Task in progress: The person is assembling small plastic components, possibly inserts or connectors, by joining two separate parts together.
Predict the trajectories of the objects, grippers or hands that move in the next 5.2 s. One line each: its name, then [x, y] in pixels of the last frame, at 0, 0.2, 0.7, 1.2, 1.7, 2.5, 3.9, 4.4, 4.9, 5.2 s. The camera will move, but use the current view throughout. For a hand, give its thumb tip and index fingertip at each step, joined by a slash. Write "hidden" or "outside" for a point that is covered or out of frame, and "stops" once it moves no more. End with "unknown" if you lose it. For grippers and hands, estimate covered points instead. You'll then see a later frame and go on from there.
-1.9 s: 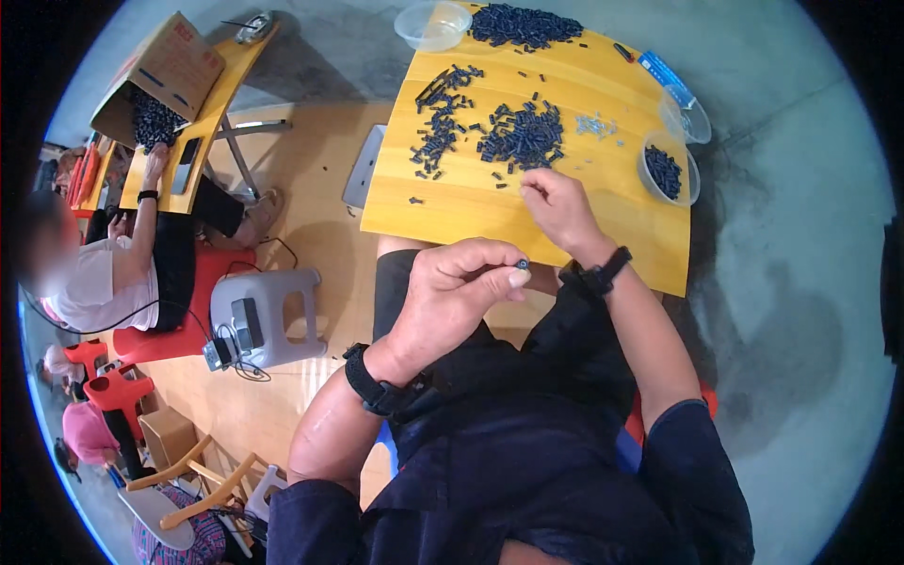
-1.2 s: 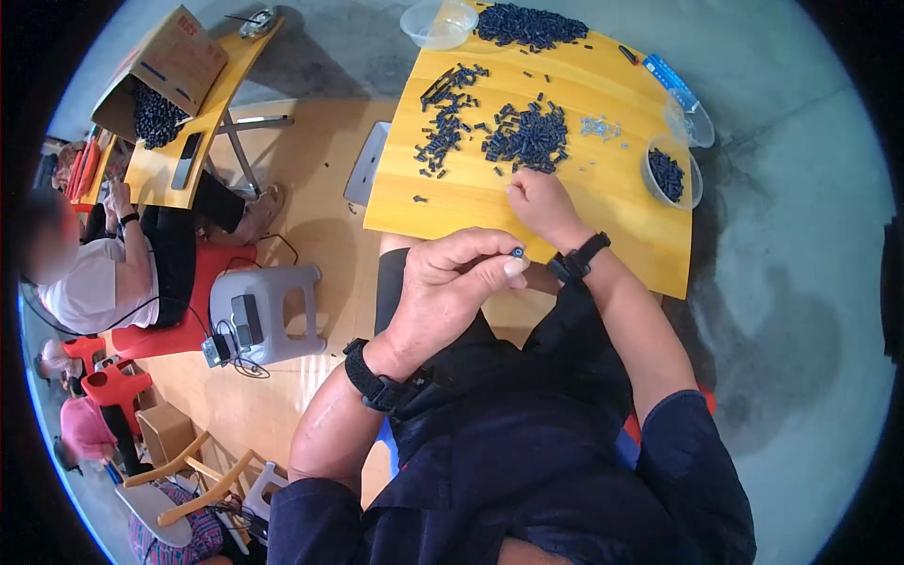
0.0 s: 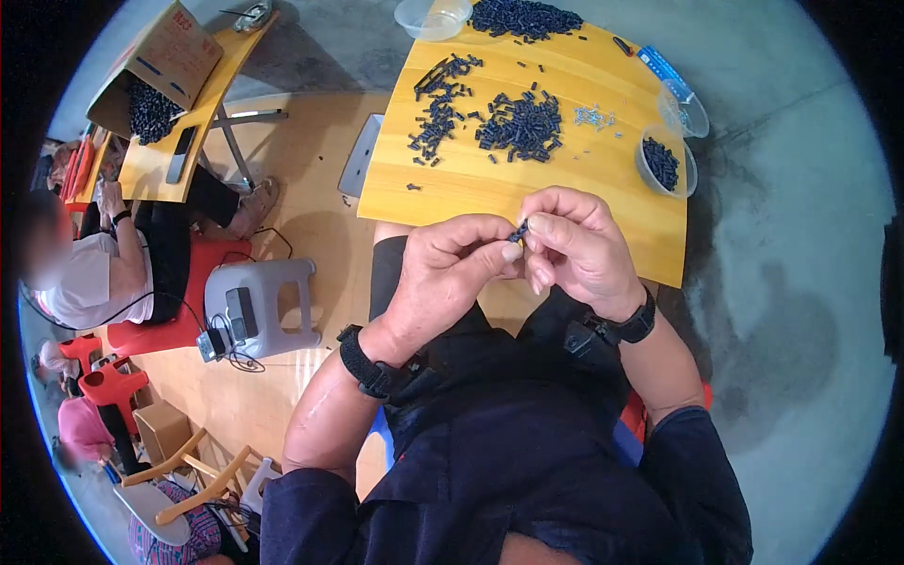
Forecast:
small black plastic sleeve: [514, 237] [514, 238] [519, 244] [521, 253] [512, 241] [527, 253] hidden hidden hidden hidden
small black plastic insert: [523, 227] [522, 228] [524, 237] [526, 246] [515, 234] [530, 249] hidden hidden hidden hidden
left hand: [512, 249]/[522, 236] [514, 249]/[521, 236] [515, 253]/[525, 244] [520, 262]/[529, 257] [510, 247]/[520, 245] [525, 261]/[534, 255] [512, 262]/[528, 255] [506, 257]/[517, 253] [510, 256]/[520, 249] [493, 260]/[493, 239]
right hand: [543, 215]/[526, 221] [540, 217]/[526, 223] [540, 225]/[522, 231] [538, 238]/[525, 247] [528, 230]/[516, 231] [540, 208]/[528, 286] [507, 234]/[519, 280] [503, 224]/[507, 266] [521, 226]/[512, 275] [634, 165]/[631, 188]

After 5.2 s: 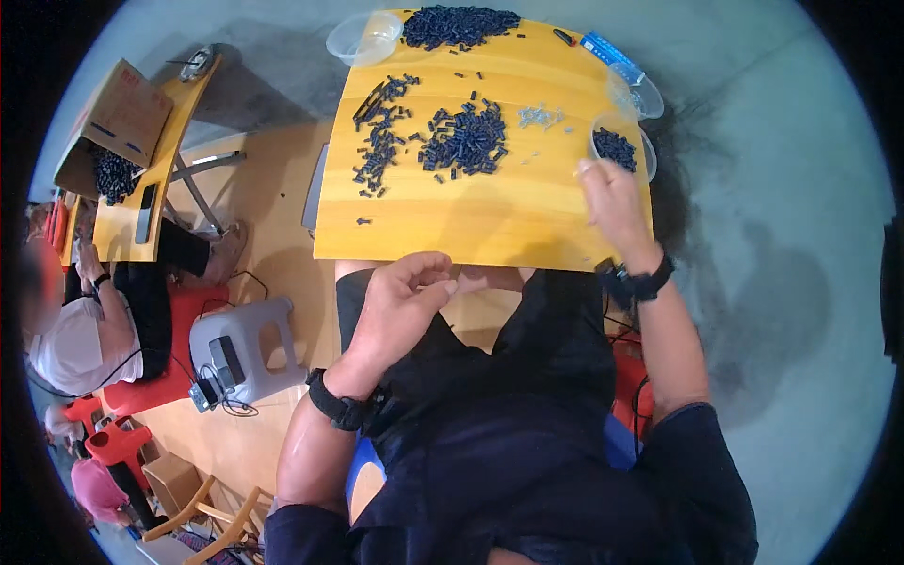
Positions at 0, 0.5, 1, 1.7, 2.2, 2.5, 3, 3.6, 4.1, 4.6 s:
small black plastic sleeve: [453, 174] [453, 174] [453, 174] [454, 202] [455, 249] [455, 283] [450, 277] [448, 262] [459, 273] [463, 278]
tiny silver metal spring: hidden hidden hidden hidden hidden hidden hidden [533, 170] [474, 267] [468, 276]
left hand: [447, 286]/[446, 264] [449, 294]/[447, 274] [450, 291]/[445, 275] [424, 260]/[426, 251] [446, 277]/[458, 276] [453, 291]/[460, 293] [449, 285]/[454, 280] [447, 274]/[452, 266] [460, 283]/[469, 268] [463, 284]/[473, 273]
right hand: [582, 163]/[584, 187] [575, 147]/[577, 145] [466, 174]/[464, 168] [456, 213]/[459, 197] [452, 291]/[451, 279] [493, 239]/[491, 230] [542, 159]/[540, 152] [535, 168]/[531, 172] [493, 261]/[480, 265] [484, 274]/[474, 270]

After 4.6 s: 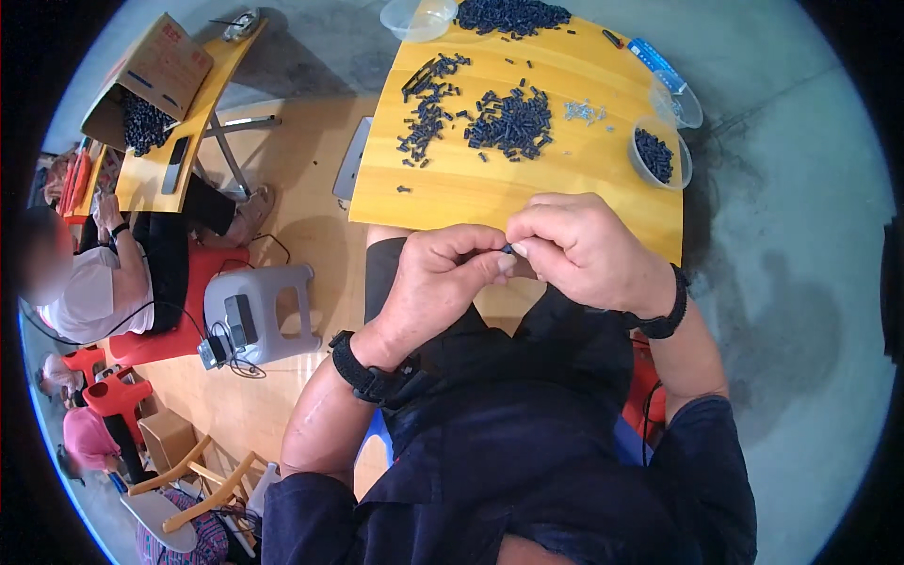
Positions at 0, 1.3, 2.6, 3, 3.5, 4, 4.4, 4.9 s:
small black plastic sleeve: [507, 249] [495, 242] [520, 260] [518, 256] [500, 238] [480, 229] [479, 229] [493, 227]
small black plastic insert: [483, 157] [483, 157] [483, 157] hidden hidden hidden hidden [512, 209]
left hand: [505, 256]/[515, 247] [497, 248]/[506, 243] [513, 266]/[522, 264] [514, 265]/[521, 265] [498, 248]/[505, 241] [478, 237]/[488, 233] [474, 236]/[484, 231] [490, 240]/[499, 228]
right hand: [529, 246]/[519, 242] [510, 248]/[503, 237] [524, 203]/[519, 208] [485, 157]/[493, 158] [498, 163]/[500, 165] [505, 173]/[511, 173] [505, 168]/[508, 172] [526, 202]/[514, 206]

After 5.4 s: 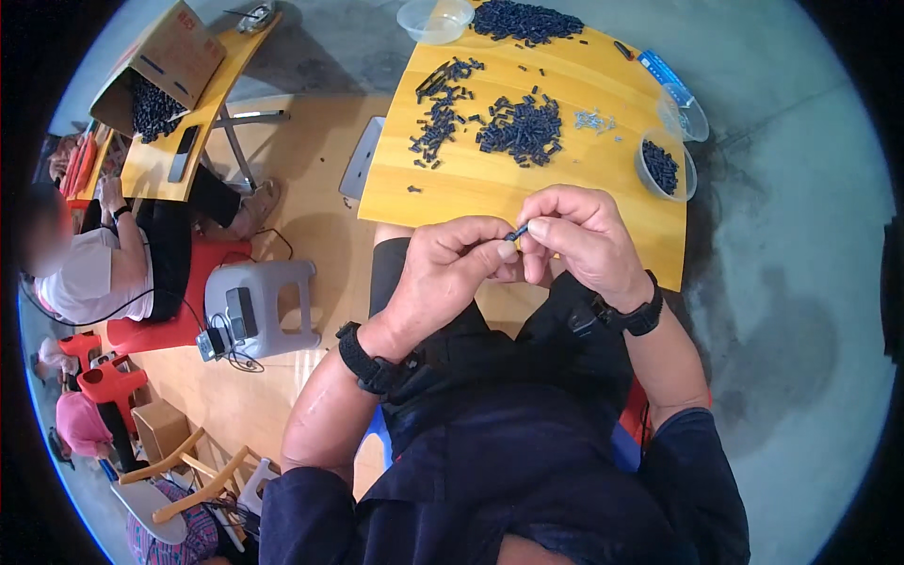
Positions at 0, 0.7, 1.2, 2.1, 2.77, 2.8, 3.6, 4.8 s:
small black plastic sleeve: [510, 237] [510, 242] [510, 237] [513, 245] [521, 240] [521, 240] [516, 262] hidden
small black plastic insert: [521, 229] [514, 237] [516, 229] [517, 240] [524, 230] [524, 230] [518, 258] [531, 273]
left hand: [509, 244]/[521, 241] [513, 247]/[522, 248] [510, 244]/[520, 246] [514, 255]/[525, 242] [516, 255]/[528, 239] [516, 256]/[528, 239] [524, 271]/[534, 258] [528, 284]/[530, 285]
right hand: [537, 224]/[524, 227] [525, 229]/[517, 236] [524, 221]/[516, 233] [524, 229]/[524, 241] [539, 191]/[523, 268] [540, 192]/[523, 270] [512, 231]/[537, 294] [536, 250]/[534, 301]

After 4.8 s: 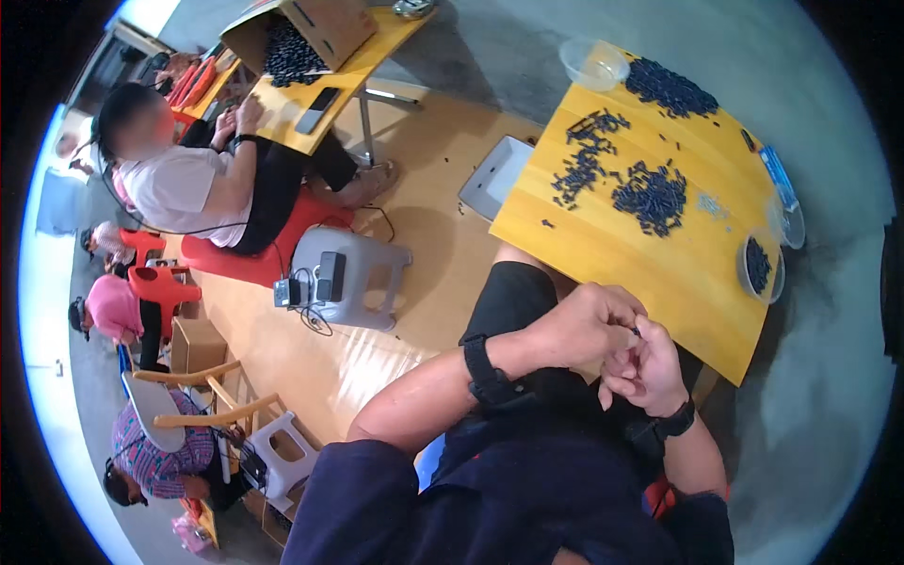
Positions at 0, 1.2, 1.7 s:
left hand: [628, 340]/[628, 341] [613, 326]/[616, 303] [600, 326]/[602, 305]
right hand: [643, 312]/[627, 356] [756, 244]/[756, 258] [693, 247]/[693, 245]

